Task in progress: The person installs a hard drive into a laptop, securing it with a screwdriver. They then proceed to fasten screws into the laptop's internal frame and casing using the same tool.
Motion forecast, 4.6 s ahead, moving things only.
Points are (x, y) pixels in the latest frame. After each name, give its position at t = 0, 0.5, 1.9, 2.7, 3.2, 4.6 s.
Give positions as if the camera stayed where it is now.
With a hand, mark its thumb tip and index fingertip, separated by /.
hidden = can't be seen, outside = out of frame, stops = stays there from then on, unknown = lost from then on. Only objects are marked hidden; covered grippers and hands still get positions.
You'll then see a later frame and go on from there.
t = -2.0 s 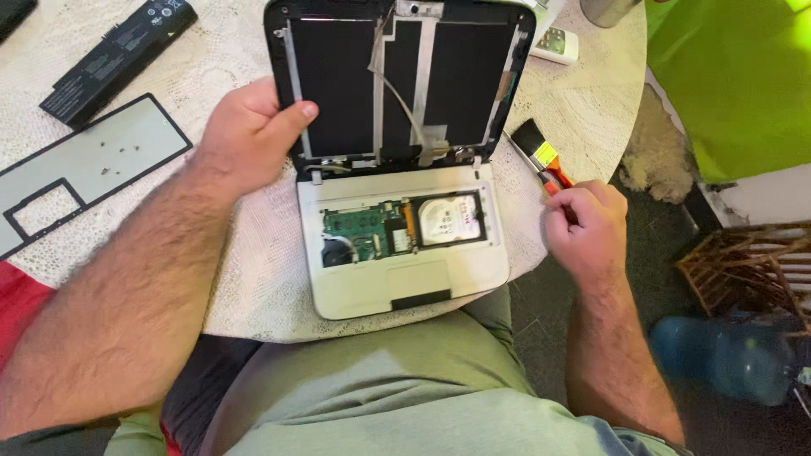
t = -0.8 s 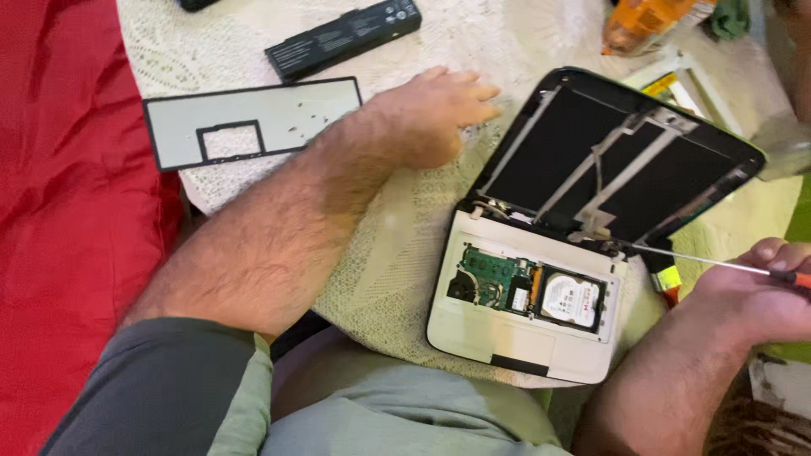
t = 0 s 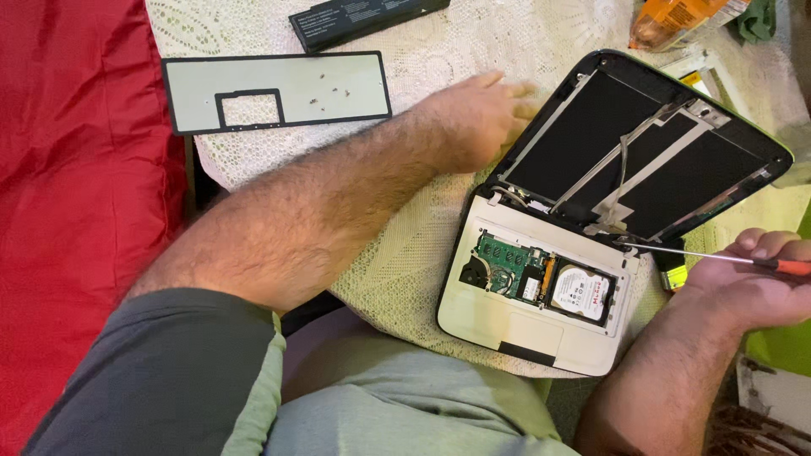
red-handled screwdriver: (755, 262) (757, 262) (744, 256) (735, 253) (717, 261) (730, 250)
left hand: (506, 140)/(525, 132) (471, 53)/(478, 59) (452, 93)/(461, 97) (497, 94)/(508, 107) (441, 77)/(451, 88) (494, 131)/(498, 122)
right hand: outside/(785, 275) outside/(780, 272) outside (805, 243)/(771, 244) (807, 255)/(784, 221) outside/(792, 210)

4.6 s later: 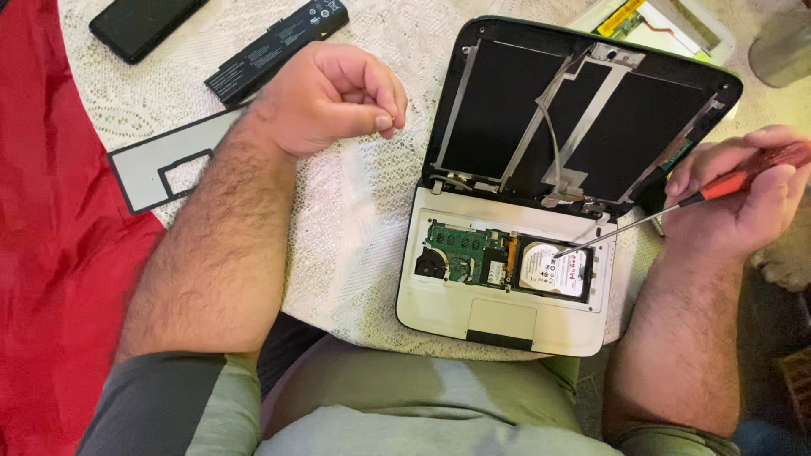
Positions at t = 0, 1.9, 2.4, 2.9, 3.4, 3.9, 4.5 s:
red-handled screwdriver: (691, 200) (747, 238) (754, 261) (712, 220) (738, 270) (740, 261) (724, 253)
tiny screw: hidden (531, 216) (534, 218) (526, 219) (577, 246) (618, 248) (613, 243)
left hand: (392, 125)/(387, 116) (527, 224)/(531, 207) (525, 223)/(529, 207) (521, 223)/(522, 209) (518, 241)/(536, 228) (513, 282)/(513, 265) (507, 285)/(508, 266)
right hand: (786, 171)/(754, 143) outside/(791, 241) outside/(807, 276) outside/(758, 200) outside/(772, 261) (781, 269)/outside (755, 253)/outside

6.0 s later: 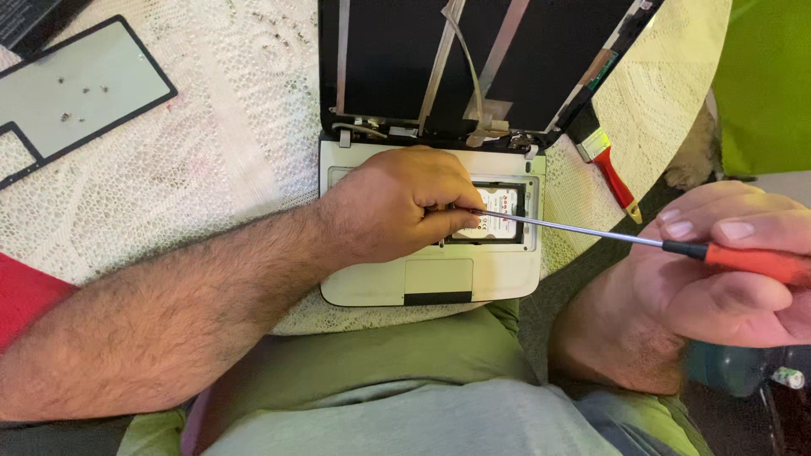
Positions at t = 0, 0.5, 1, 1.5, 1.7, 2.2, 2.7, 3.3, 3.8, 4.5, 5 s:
red-handled screwdriver: (684, 248) (665, 258) (649, 257) (681, 236) (676, 210) (659, 204) (656, 204) (647, 203) (646, 198) (642, 213) (645, 202)
tiny screw: (474, 210) (471, 221) (469, 225) (511, 211) (529, 196) stops
left hand: (479, 220)/(481, 214) (476, 228)/(452, 221) (470, 235)/(446, 222) (461, 242)/(444, 211) (451, 248)/(439, 215) (444, 253)/(440, 222) stops
right hand: (775, 298)/(770, 256) (750, 306)/(772, 277) (723, 303)/(787, 266) (748, 273)/(773, 231) (724, 224)/(759, 200) (704, 209)/(808, 197) (698, 208)/(770, 185) (707, 213)/(774, 183) (680, 198)/(757, 169) (656, 202)/(797, 212) (702, 204)/(731, 166)

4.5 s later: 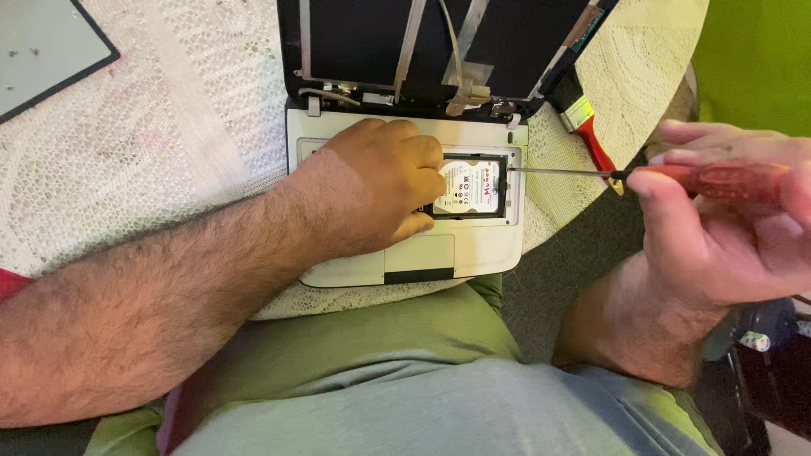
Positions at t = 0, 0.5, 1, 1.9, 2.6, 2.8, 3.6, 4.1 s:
red-handled screwdriver: (630, 175) (632, 164) (632, 166) (631, 151) (658, 147) (661, 154) (647, 149) (649, 149)
left hand: (426, 227)/(419, 195) (426, 228)/(421, 193) (426, 227)/(420, 192) (425, 229)/(418, 195) (617, 166)/(582, 160) (624, 173)/(596, 160) (640, 185)/(616, 151) (648, 188)/(642, 152)
right hand: (643, 164)/(796, 163) (691, 163)/(721, 122) (690, 138)/(732, 148) outside/(775, 148) outside/(790, 121) outside (676, 138)/outside (730, 153)/outside

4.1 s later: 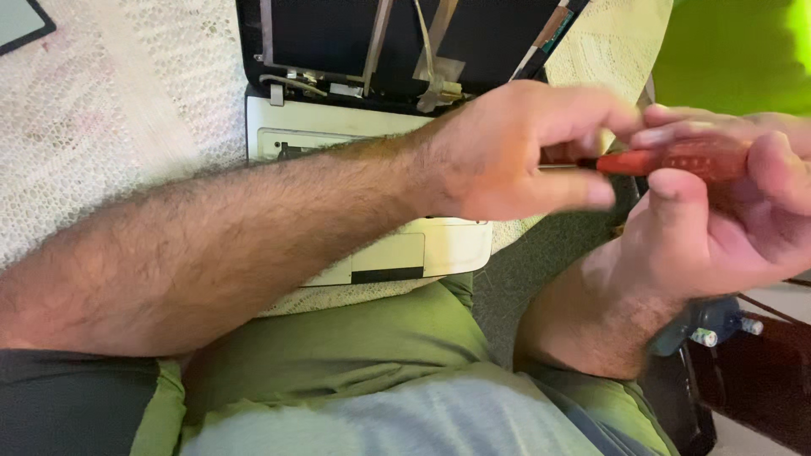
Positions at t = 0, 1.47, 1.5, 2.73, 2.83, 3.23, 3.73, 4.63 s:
small white laptop with black lid: (373, 110) (373, 110) (373, 110) (391, 113) (397, 119) (374, 115) (372, 113) (393, 111)
gray cover panel with black rim: (19, 23) (19, 23) (19, 23) (19, 23) (19, 23) (19, 23) (19, 23) outside
left hand: (605, 201)/(600, 165) (616, 210)/(601, 179) (614, 200)/(604, 183) (252, 20)/(276, 32) (267, 26)/(289, 15) (239, 15)/(250, 7) (229, 22)/(236, 4) outside
right hand: (679, 171)/(768, 146) (635, 158)/(752, 167) (632, 156)/(749, 167) unknown

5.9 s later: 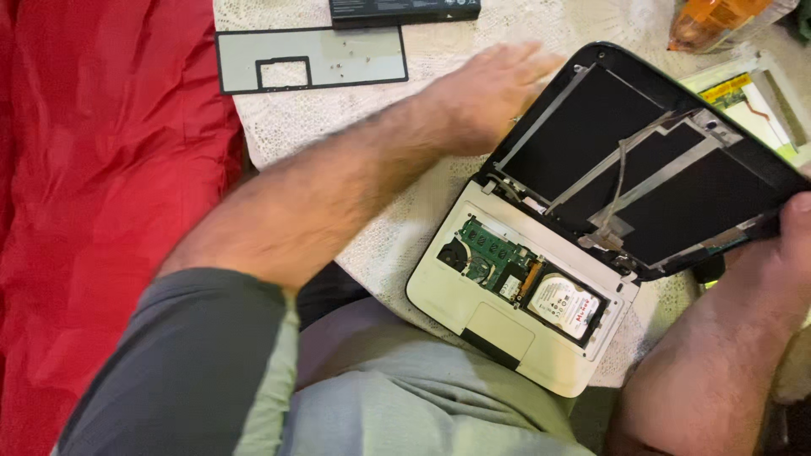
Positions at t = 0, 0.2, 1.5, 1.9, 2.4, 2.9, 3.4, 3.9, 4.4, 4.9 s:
left hand: (533, 108)/(567, 79) (561, 164)/(583, 88) (569, 162)/(595, 121) (480, 143)/(519, 105) (512, 144)/(554, 99) (479, 163)/(487, 98) (491, 146)/(539, 122) (488, 96)/(486, 116) (487, 91)/(491, 97) (486, 98)/(486, 108)
right hand: (800, 189)/(807, 159) (795, 198)/(806, 178) (789, 195)/(803, 177) (786, 196)/(796, 177) (784, 199)/(798, 183) (785, 197)/(796, 175) (784, 193)/(798, 179) (785, 194)/(800, 176) (793, 195)/(807, 175) (795, 197)/(808, 177)

